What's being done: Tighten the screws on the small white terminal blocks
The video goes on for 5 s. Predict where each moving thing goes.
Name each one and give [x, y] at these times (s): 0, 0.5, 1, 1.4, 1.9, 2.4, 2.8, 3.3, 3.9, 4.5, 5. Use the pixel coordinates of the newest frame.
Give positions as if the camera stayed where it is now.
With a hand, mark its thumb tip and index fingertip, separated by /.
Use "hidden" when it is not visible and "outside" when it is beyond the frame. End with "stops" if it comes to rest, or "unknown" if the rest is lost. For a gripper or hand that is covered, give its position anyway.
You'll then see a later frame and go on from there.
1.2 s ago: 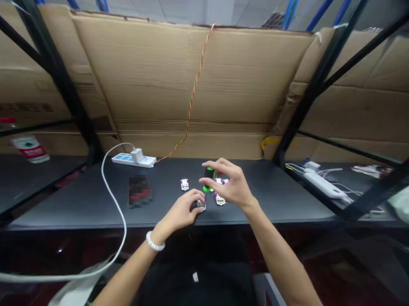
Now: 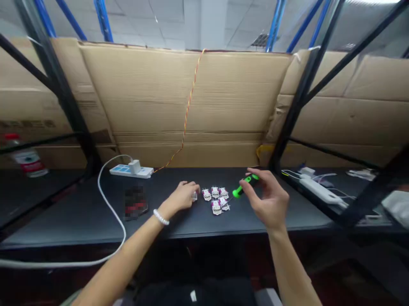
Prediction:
green and black screwdriver: [242, 188] [250, 188] [254, 187] [259, 186] [259, 187] [259, 187] [259, 188] [259, 189] [248, 196] [213, 206] [209, 205]
small white and purple terminal block: [195, 196] [192, 194] [189, 192] stops
small white and purple terminal block: [206, 195] [207, 194] [196, 205] [194, 207] [194, 207] [194, 207] [194, 207] [194, 207] [196, 205] [196, 207] [194, 208]
left hand: [190, 199]/[198, 197] [201, 198]/[207, 193] [198, 201]/[199, 203] [208, 198]/[212, 201] [201, 199]/[204, 201] [207, 199]/[210, 202] [199, 196]/[204, 198] [199, 195]/[202, 199] [199, 191]/[199, 195] [197, 202]/[196, 206] [192, 203]/[196, 206]
right hand: [242, 181]/[246, 171] [252, 181]/[256, 172] [255, 180]/[260, 171] [260, 180]/[266, 170] [261, 179]/[266, 170] [260, 180]/[265, 171] [260, 181]/[265, 171] [259, 182]/[263, 172] [248, 186]/[242, 174] [202, 204]/[200, 206] [197, 204]/[195, 207]

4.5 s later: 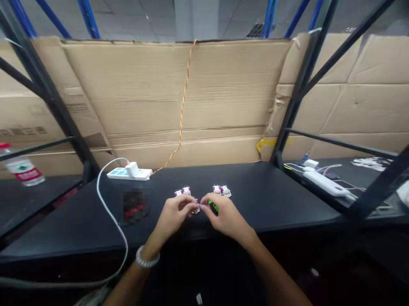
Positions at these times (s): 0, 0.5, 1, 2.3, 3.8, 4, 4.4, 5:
green and black screwdriver: [214, 207] [209, 206] [208, 207] [229, 208] [215, 190] [203, 188] [199, 186] [196, 187]
left hand: [197, 204]/[196, 208] [192, 205]/[196, 207] [192, 206]/[196, 210] [192, 209]/[198, 209] [197, 216]/[200, 218] stops
right hand: [202, 206]/[200, 208] [197, 205]/[195, 209] [197, 207]/[195, 210] [224, 198]/[213, 186] [213, 186]/[217, 170] [196, 187]/[199, 168] [198, 181]/[194, 167] [196, 184]/[190, 170]

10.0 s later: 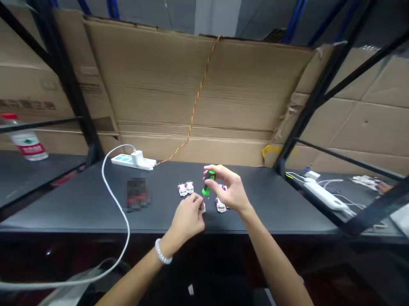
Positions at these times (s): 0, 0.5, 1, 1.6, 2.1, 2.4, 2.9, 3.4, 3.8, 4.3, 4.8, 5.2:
green and black screwdriver: [208, 184] [208, 185] [236, 182] [272, 197] [276, 198] [274, 198] [269, 197] [268, 198] [267, 198] [266, 198] [243, 190] [223, 186]
left hand: [197, 211]/[203, 211] [196, 212]/[202, 212] [197, 210]/[201, 210] [205, 198]/[205, 199] [202, 192]/[206, 194] [199, 194]/[202, 199] [200, 202]/[203, 208] [201, 204]/[202, 211] [201, 206]/[202, 212] [202, 207]/[205, 213] [202, 212]/[203, 215] [201, 213]/[202, 216]
right hand: [206, 181]/[202, 169] [200, 173]/[206, 177] [232, 168]/[237, 173] [273, 181]/[276, 186] [277, 182]/[280, 187] [274, 181]/[277, 187] [268, 181]/[271, 186] [266, 182]/[270, 187] [264, 183]/[268, 187] [264, 183]/[268, 187] [245, 178]/[242, 177] [223, 175]/[221, 174]

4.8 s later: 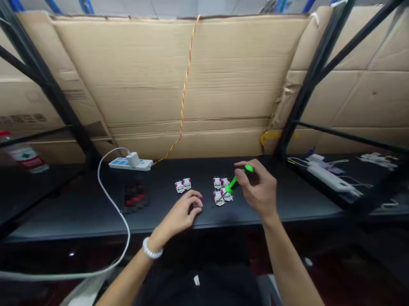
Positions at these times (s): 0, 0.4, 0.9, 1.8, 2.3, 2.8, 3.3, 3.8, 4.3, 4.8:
green and black screwdriver: [235, 182] [215, 180] [210, 180] [208, 179] [201, 181] stops
right hand: [236, 170]/[234, 169] [214, 169]/[212, 168] [208, 169]/[206, 168] [204, 169]/[201, 165] [195, 178]/[189, 165] [199, 174]/[191, 166] [194, 177]/[191, 165] [195, 180]/[196, 168] [198, 177]/[192, 163] [197, 175]/[190, 163]

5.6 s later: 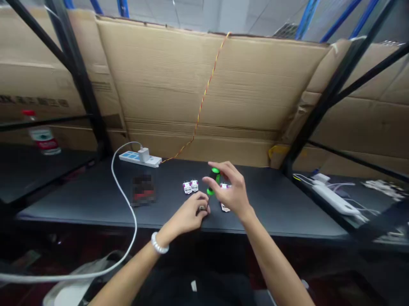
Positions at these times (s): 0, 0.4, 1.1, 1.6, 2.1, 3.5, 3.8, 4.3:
right hand: [205, 178]/[207, 164] [211, 179]/[210, 162] [211, 184]/[209, 167] [215, 181]/[212, 166] [213, 183]/[212, 168] [216, 183]/[214, 166] [215, 183]/[213, 168] [219, 184]/[217, 170]

